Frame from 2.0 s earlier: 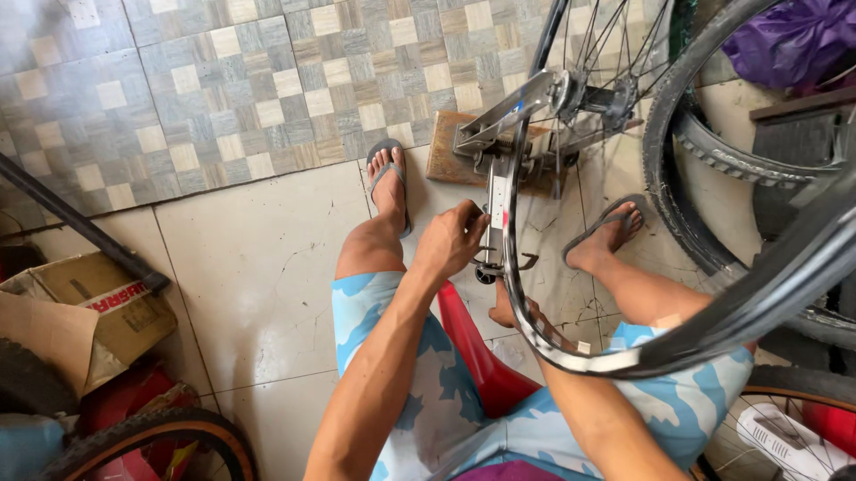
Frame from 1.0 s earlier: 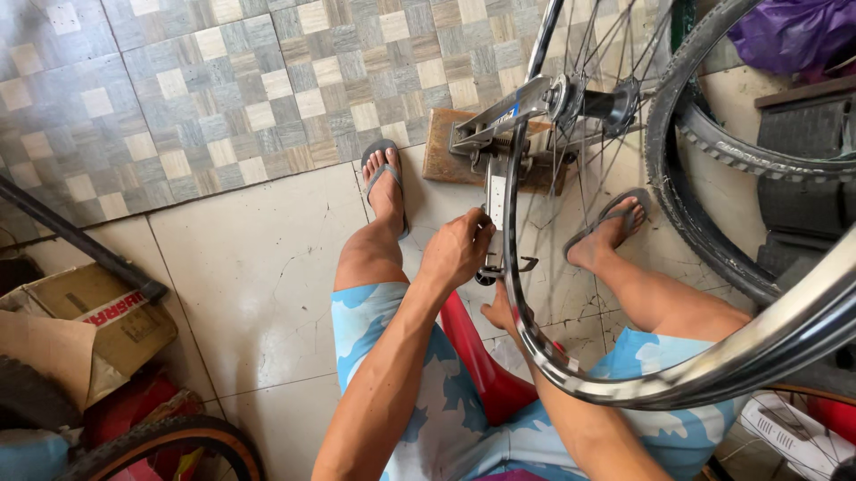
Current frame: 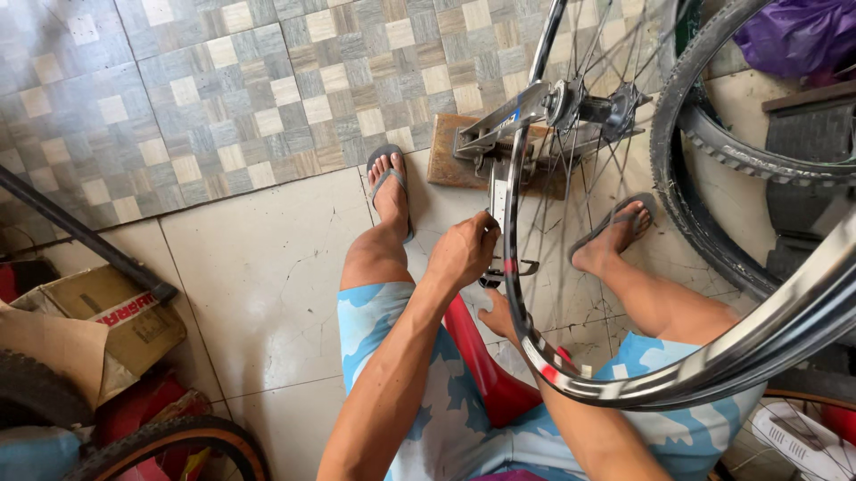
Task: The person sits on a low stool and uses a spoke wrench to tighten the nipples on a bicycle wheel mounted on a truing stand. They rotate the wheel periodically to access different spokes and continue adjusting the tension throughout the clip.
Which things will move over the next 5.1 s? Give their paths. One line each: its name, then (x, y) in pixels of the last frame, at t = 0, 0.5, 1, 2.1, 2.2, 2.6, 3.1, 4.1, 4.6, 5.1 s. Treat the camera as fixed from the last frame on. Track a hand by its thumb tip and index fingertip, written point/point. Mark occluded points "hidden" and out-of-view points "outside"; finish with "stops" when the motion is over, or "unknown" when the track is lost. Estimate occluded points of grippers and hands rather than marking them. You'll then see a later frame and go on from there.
black spoked bicycle wheel: (599, 110) (597, 109) (595, 107) (545, 99) (538, 94) (535, 87) (552, 88) (567, 83) (566, 86) (566, 92)
small round spoke wrench: hidden hidden hidden (569, 243) (562, 245) (557, 237) (556, 256) (567, 261) (555, 248) (550, 245)
left hand: (495, 231)/(491, 229) (493, 232)/(488, 229) (492, 229)/(487, 228) (462, 214)/(462, 206) (468, 212)/(469, 201) (477, 208)/(479, 196) (461, 205)/(480, 187) (458, 218)/(483, 200) (464, 218)/(485, 202) (513, 235)/(503, 198)
right hand: (479, 310)/(490, 286) (483, 309)/(500, 277) (482, 307)/(496, 282) (555, 247)/(555, 233) (559, 244)/(559, 216) (563, 230)/(553, 221) (564, 242)/(561, 253) (581, 240)/(557, 222) (550, 246)/(543, 230) (547, 248)/(540, 230)

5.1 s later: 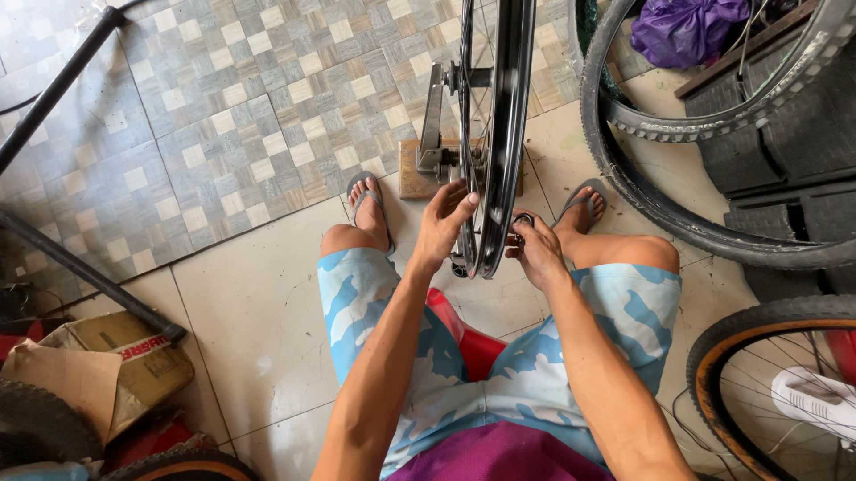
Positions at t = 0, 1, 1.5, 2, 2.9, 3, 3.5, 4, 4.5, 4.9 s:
black spoked bicycle wheel: (488, 80) (495, 83) (443, 90) (419, 82) (440, 80) (438, 81) (435, 82) (437, 83) (440, 84) (446, 83)
small round spoke wrench: (522, 223) (488, 227) (472, 229) (455, 234) (460, 229) (461, 230) (458, 233) (456, 235) hidden hidden
left hand: (472, 197)/(465, 179) (466, 205)/(467, 196) (440, 215)/(442, 213) (434, 221)/(432, 218) (444, 223)/(440, 223) (445, 222)/(439, 223) (441, 224)/(428, 232) (449, 229)/(424, 231) (448, 229)/(434, 231) (448, 230)/(435, 226)
right hand: (519, 226)/(511, 213) (516, 230)/(508, 227) (470, 232)/(473, 234) (443, 243)/(456, 242) (455, 234)/(456, 224) (457, 230)/(453, 217) (447, 243)/(454, 213) (449, 249)/(456, 211) (449, 244)/(459, 208) (449, 249)/(465, 207)

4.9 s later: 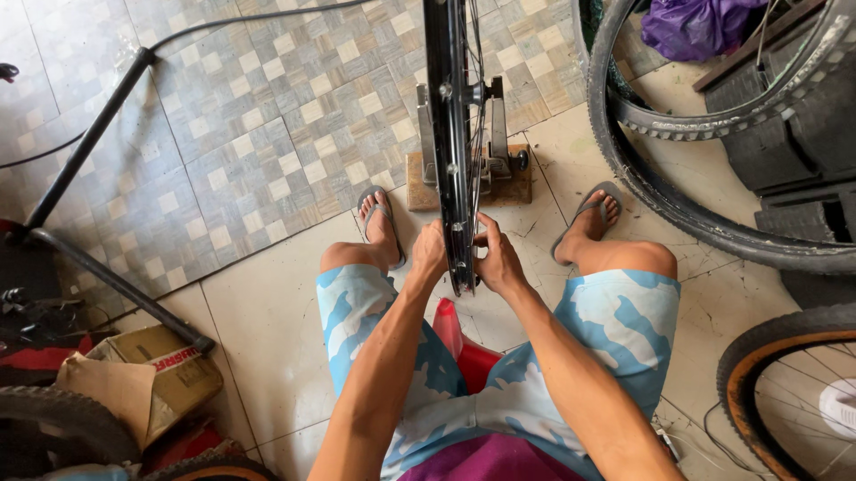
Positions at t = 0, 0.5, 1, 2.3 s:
black spoked bicycle wheel: (455, 95) (472, 93) (481, 90) (488, 89)
left hand: (464, 237)/(452, 234) (461, 213)/(464, 206) (474, 211)/(469, 200) (477, 202)/(478, 209)
right hand: (465, 256)/(479, 215) (477, 248)/(471, 246) (509, 221)/(508, 215) (516, 228)/(514, 227)

